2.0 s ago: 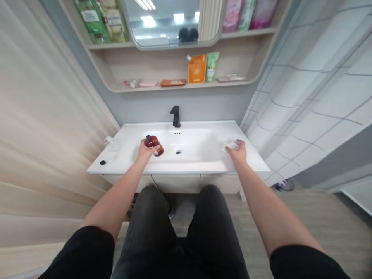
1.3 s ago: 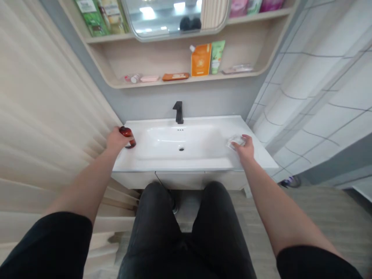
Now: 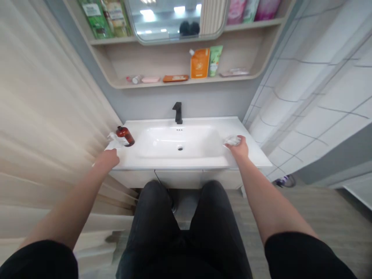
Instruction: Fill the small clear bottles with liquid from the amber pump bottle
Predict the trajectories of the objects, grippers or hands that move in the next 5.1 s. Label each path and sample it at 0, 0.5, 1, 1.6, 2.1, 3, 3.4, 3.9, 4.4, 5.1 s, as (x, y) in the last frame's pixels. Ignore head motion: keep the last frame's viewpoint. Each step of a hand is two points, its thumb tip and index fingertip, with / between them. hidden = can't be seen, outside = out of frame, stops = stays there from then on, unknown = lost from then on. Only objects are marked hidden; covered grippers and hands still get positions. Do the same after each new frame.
small clear bottle: (232, 142) (231, 143) (231, 142) (189, 140) (184, 144) (176, 150) stops
white pump top with tube: hidden (143, 152) (167, 144) (165, 143) (159, 142) (169, 146) stops
left hand: (121, 158)/(118, 156) (145, 152)/(146, 149) (166, 143)/(166, 148) (163, 143)/(164, 144) (160, 138)/(159, 144) (173, 147)/(173, 144) (173, 148)/(172, 142) (174, 148)/(170, 147) (171, 151)/(172, 140) (171, 151)/(171, 139)
right hand: (225, 144)/(236, 137) (224, 144)/(235, 138) (224, 145)/(235, 138) (186, 145)/(193, 135) unknown

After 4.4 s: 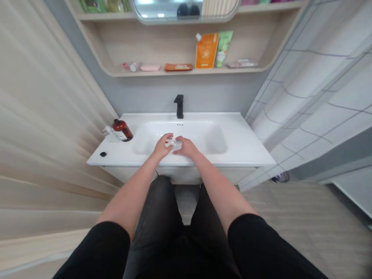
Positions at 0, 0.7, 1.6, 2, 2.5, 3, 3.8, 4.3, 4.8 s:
small clear bottle: (177, 146) (177, 145) (177, 146) (176, 146) (177, 145) (213, 135) (241, 138) stops
white pump top with tube: (170, 143) (171, 142) (170, 142) (170, 141) (170, 142) (217, 131) (250, 132) stops
left hand: (172, 147)/(173, 136) (172, 147)/(173, 135) (174, 145)/(173, 137) (174, 145)/(173, 137) (169, 146)/(169, 131) (170, 138)/(169, 134) (171, 139)/(170, 136) (169, 141)/(170, 136) (98, 127)/(94, 122)
right hand: (173, 153)/(174, 141) (174, 153)/(175, 141) (174, 153)/(175, 141) (174, 153)/(175, 141) (173, 152)/(176, 140) (206, 138)/(217, 129) (231, 137)/(238, 132) (185, 151)/(186, 150) (187, 150)/(186, 149)

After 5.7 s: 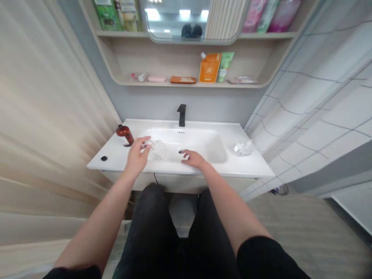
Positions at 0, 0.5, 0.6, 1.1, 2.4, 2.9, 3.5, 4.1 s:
small clear bottle: (157, 150) (187, 152) stops
white pump top with tube: (149, 144) (182, 147) (183, 148) stops
left hand: (157, 146)/(158, 141) (183, 148)/(185, 145) (183, 149)/(185, 146) (183, 147)/(182, 153) (185, 149)/(183, 151) (186, 148)/(182, 150) (185, 146)/(181, 154) (183, 148)/(183, 151)
right hand: (182, 162)/(181, 154) (185, 159)/(188, 151) stops

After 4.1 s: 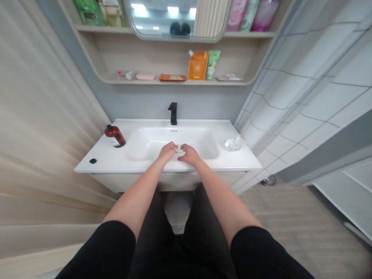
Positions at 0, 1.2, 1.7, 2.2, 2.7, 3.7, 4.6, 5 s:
amber bottle: (115, 136) (115, 136) (115, 136) (115, 136) (135, 139) (168, 146) (164, 146) (164, 145)
white pump top with tube: (176, 148) hidden (105, 160) hidden hidden (105, 155) stops
right hand: (179, 159)/(180, 149) (179, 151)/(186, 146) (178, 152)/(185, 147) (178, 152)/(184, 147) (178, 152)/(184, 147) (179, 156)/(182, 147) stops

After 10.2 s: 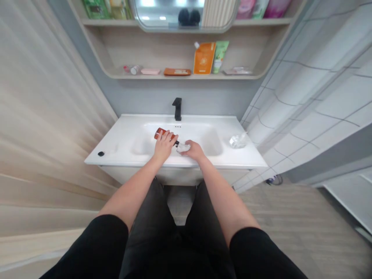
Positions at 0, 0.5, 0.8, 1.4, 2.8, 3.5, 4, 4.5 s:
amber bottle: (165, 136) (167, 132) (169, 129) (174, 124) (164, 140) (116, 128) stops
left hand: (171, 144)/(178, 136) (172, 141)/(180, 134) (174, 138)/(183, 133) (179, 135)/(187, 132) (170, 142)/(162, 132) (121, 129)/(111, 128) (117, 142)/(112, 135) (123, 150)/(120, 147)

